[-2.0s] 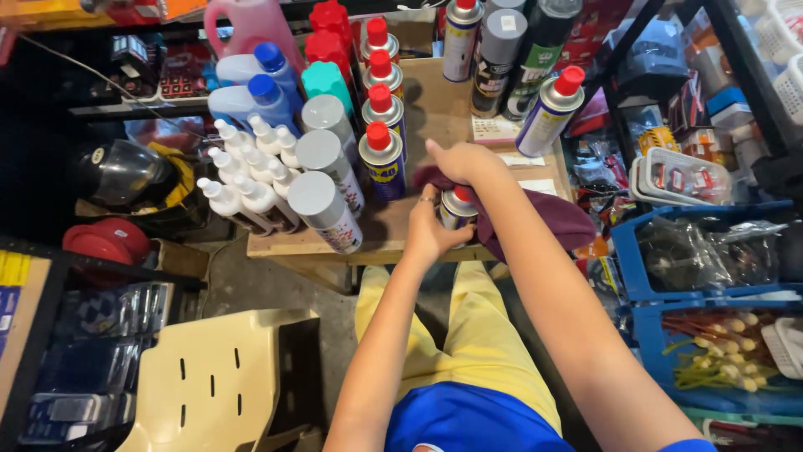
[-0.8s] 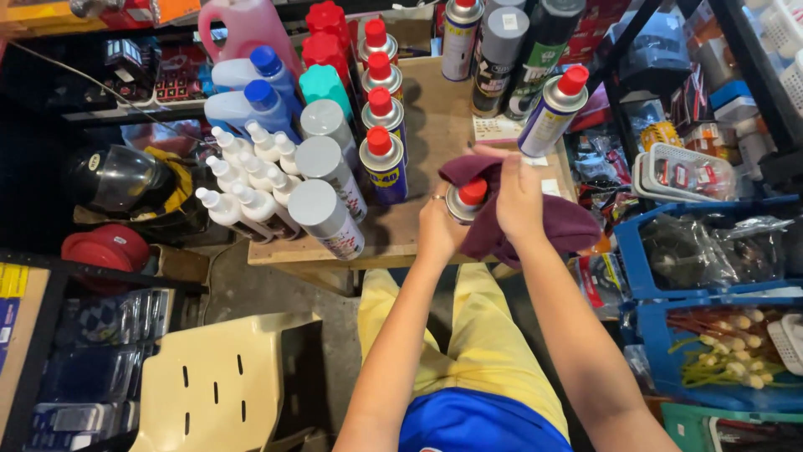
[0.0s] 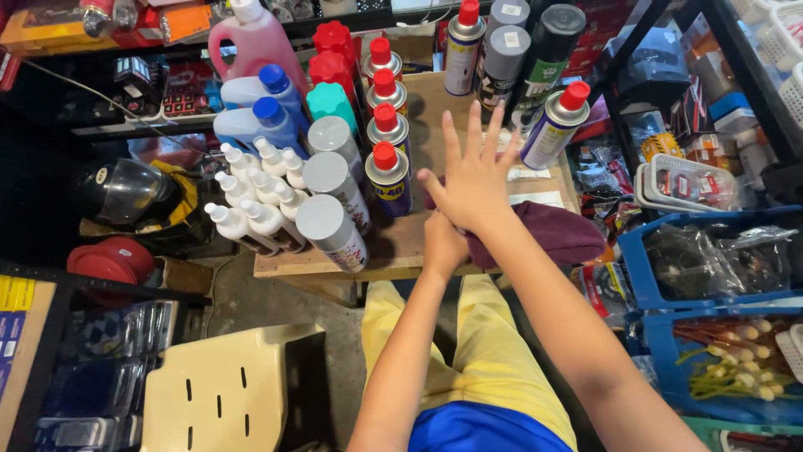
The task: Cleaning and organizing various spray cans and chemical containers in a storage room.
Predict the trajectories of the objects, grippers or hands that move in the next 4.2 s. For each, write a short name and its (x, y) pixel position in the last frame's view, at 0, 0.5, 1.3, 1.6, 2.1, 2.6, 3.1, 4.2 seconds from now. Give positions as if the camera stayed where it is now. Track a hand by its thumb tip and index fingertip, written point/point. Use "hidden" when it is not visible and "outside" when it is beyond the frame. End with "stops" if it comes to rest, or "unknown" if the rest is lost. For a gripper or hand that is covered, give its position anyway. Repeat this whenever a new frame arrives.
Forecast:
left hand: (477, 221)/(465, 208) (482, 216)/(464, 199) (469, 216)/(463, 213) (481, 213)/(466, 189) (487, 214)/(466, 189) (480, 212)/(469, 188) (480, 217)/(470, 198) (493, 243)/(481, 208)
right hand: (414, 172)/(447, 113) (428, 157)/(470, 102) (464, 160)/(457, 152) (480, 193)/(494, 159) (481, 218)/(499, 188) (473, 208)/(507, 169) (466, 216)/(489, 163) (476, 180)/(452, 184)

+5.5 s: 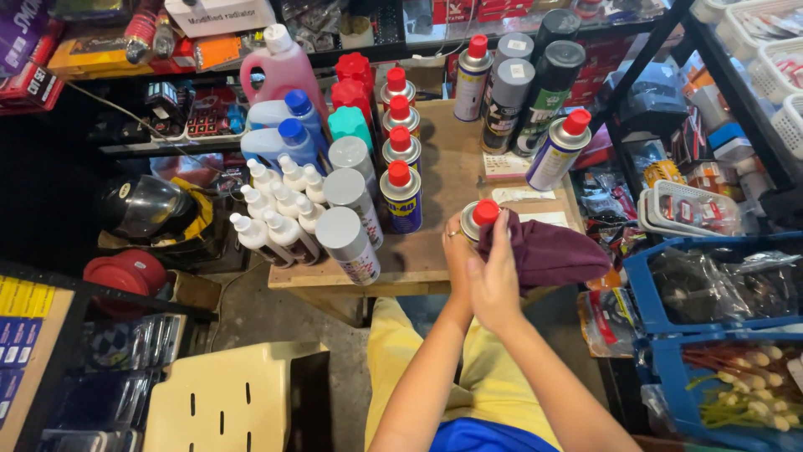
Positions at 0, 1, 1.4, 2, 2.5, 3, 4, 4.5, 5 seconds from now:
spray can with red cap: (476, 227) (492, 244) (492, 236) (490, 235) (488, 238) (488, 243) (489, 247) (489, 245) (477, 236)
maroon cloth: (542, 252) (557, 251) (557, 251) (557, 251) (557, 251) (557, 251) (557, 251) (560, 250) (546, 253)
left hand: (491, 235)/(468, 212) (505, 263)/(491, 230) (514, 258)/(494, 223) (513, 253)/(487, 212) (508, 264)/(480, 222) (506, 266)/(481, 224) (504, 270)/(483, 229) (507, 268)/(479, 226) (497, 255)/(460, 225)
right hand: (478, 255)/(501, 214) (469, 182)/(447, 186) (482, 229)/(493, 199) (508, 250)/(505, 232) (503, 251)/(503, 225) (514, 226)/(505, 221) (510, 232)/(500, 227) (513, 252)/(509, 230) (552, 218)/(548, 223)

